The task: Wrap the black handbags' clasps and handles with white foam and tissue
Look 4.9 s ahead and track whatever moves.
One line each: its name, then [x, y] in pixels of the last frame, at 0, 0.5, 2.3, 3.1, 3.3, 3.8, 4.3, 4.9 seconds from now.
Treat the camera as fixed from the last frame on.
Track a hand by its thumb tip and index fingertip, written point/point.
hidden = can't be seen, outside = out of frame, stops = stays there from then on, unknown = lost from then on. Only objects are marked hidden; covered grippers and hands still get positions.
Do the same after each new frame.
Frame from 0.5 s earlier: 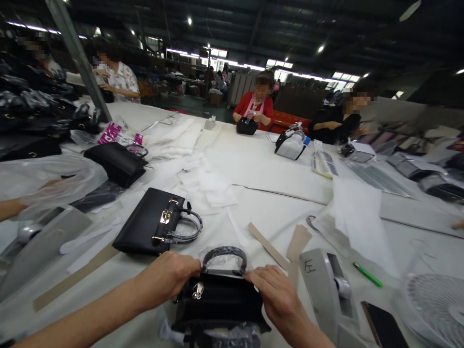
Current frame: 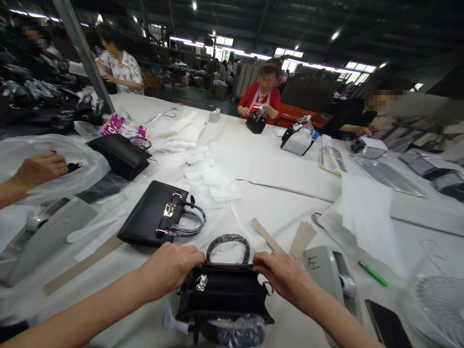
black handbag with plastic-wrapped handles: [221, 298] [222, 298] [219, 313] [212, 311] [211, 310] [208, 311] [204, 312] [195, 304]
white tissue-wrapped strip: [173, 320] [173, 320] [166, 317] [167, 323] [160, 326] [148, 340] [157, 331] [183, 290]
left hand: [189, 263]/[196, 271] [219, 253]/[212, 256] outside [155, 297]/[165, 290] [146, 299]/[159, 294] [130, 318]/[136, 318] [141, 312]/[147, 305] [176, 285]/[177, 279]
right hand: [257, 265]/[255, 268] [256, 266]/[253, 276] [257, 342]/[238, 330] [226, 333]/outside [217, 342]/outside unknown

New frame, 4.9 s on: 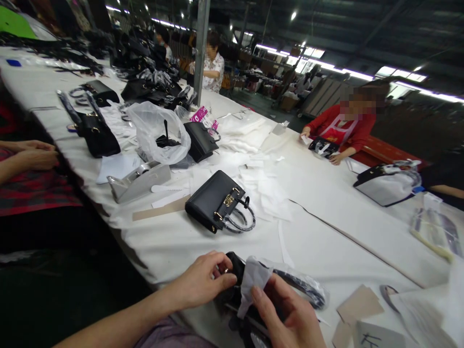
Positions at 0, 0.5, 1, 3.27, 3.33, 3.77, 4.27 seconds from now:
black handbag with plastic-wrapped handles: [257, 302] [248, 295] [249, 294] [276, 309] [275, 308] [280, 312] [277, 313]
white tissue-wrapped strip: [252, 282] [251, 293] [236, 304] [243, 302] stops
left hand: [236, 273]/[233, 267] [225, 268]/[214, 276] [223, 267]/[216, 279] [291, 263]/[282, 272] [292, 275]/[281, 280] [286, 290]/[272, 288] [285, 289]/[268, 285]
right hand: [250, 285]/[243, 280] [245, 276]/[249, 300] [237, 279]/[240, 299] [320, 298]/[310, 305] [321, 297]/[313, 308] [348, 347]/[329, 323] outside

